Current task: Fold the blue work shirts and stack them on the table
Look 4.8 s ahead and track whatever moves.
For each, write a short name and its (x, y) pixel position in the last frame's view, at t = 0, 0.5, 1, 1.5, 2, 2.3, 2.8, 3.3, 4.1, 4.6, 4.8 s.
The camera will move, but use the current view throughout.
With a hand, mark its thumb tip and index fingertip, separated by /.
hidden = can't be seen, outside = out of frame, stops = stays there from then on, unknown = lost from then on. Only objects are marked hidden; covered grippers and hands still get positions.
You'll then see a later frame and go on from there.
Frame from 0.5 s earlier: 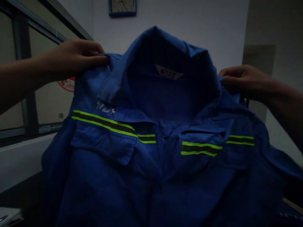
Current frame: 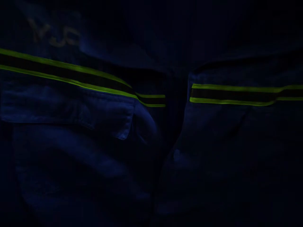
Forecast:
blue work shirt with neon stripes: (165, 173) (161, 169) (161, 201) (161, 204) stops

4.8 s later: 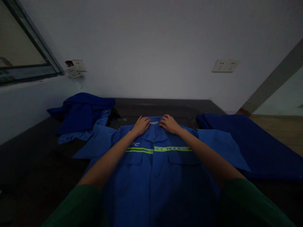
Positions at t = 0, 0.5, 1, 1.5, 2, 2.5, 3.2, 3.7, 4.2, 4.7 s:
blue work shirt with neon stripes: (154, 182) (154, 182) (154, 177) (154, 174) (154, 176) (154, 176) (152, 176) stops
left hand: (150, 125)/(153, 122) (152, 136)/(154, 129) (152, 137)/(151, 129) (138, 134)/(138, 127) (108, 127)/(112, 121) (90, 124)/(90, 125) (105, 131)/(108, 125) (94, 142)/(95, 135) (102, 153)/(105, 144) (163, 133)/(165, 127)
right hand: (160, 125)/(160, 124) (160, 129)/(159, 123) (156, 134)/(160, 126) (161, 135)/(166, 128) (157, 128)/(158, 123) (139, 127)/(139, 121) (139, 125)/(140, 120) (139, 126)/(140, 120) (169, 128)/(166, 123) (224, 144)/(224, 135)

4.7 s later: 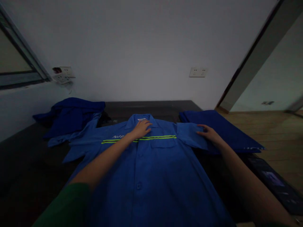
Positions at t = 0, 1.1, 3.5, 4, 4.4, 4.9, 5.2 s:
blue work shirt with neon stripes: (139, 166) (140, 168) (136, 184) (139, 178) (144, 191) (151, 177) (150, 178)
left hand: (149, 128)/(151, 124) (143, 131)/(146, 128) outside unknown
right hand: (197, 132)/(197, 126) (192, 139)/(188, 135) (70, 172)/(70, 160) (79, 147)/(83, 145) (131, 129)/(130, 129) (139, 136)/(138, 137) (138, 138)/(136, 133)

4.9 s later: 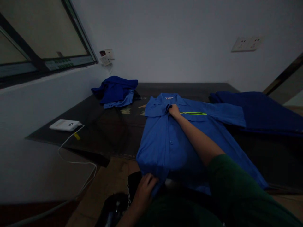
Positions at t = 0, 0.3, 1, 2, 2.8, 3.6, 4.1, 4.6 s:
blue work shirt with neon stripes: (179, 139) (179, 138) (174, 137) (177, 134) (176, 135) (179, 134) (175, 133) (173, 132)
left hand: (150, 191)/(159, 182) (153, 190)/(162, 176) (146, 103)/(150, 97) (162, 97)/(161, 100) (158, 97)/(158, 98) (139, 139)/(142, 144) (139, 144)/(139, 148) (136, 169)/(135, 153)
right hand: (169, 108)/(167, 110) (168, 109)/(166, 105) (169, 107)/(166, 104) (174, 103)/(173, 98) (179, 115)/(177, 109) (153, 99)/(154, 97) stops

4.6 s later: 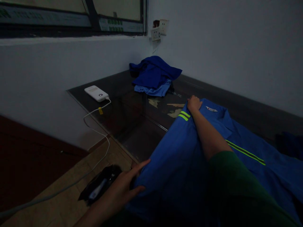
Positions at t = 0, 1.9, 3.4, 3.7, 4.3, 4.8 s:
left hand: (143, 188)/(148, 165) (133, 204)/(139, 198) (193, 131)/(202, 132) (198, 132)/(200, 132) (200, 130)/(199, 131) (202, 130)/(199, 132)
right hand: (189, 100)/(191, 99) (194, 102)/(192, 100) (206, 136)/(204, 136) (202, 139)/(199, 136) (205, 142)/(200, 142) (207, 144)/(201, 145)

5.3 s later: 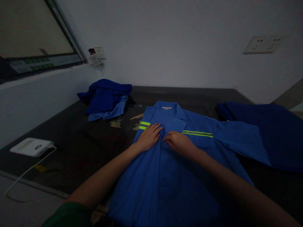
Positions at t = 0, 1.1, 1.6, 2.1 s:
left hand: (160, 135)/(163, 128) (152, 127)/(156, 123) (151, 129)/(155, 124) (154, 114)/(154, 110)
right hand: (167, 141)/(163, 142) (162, 133)/(161, 133) (154, 133)/(151, 131) (155, 135)/(154, 132)

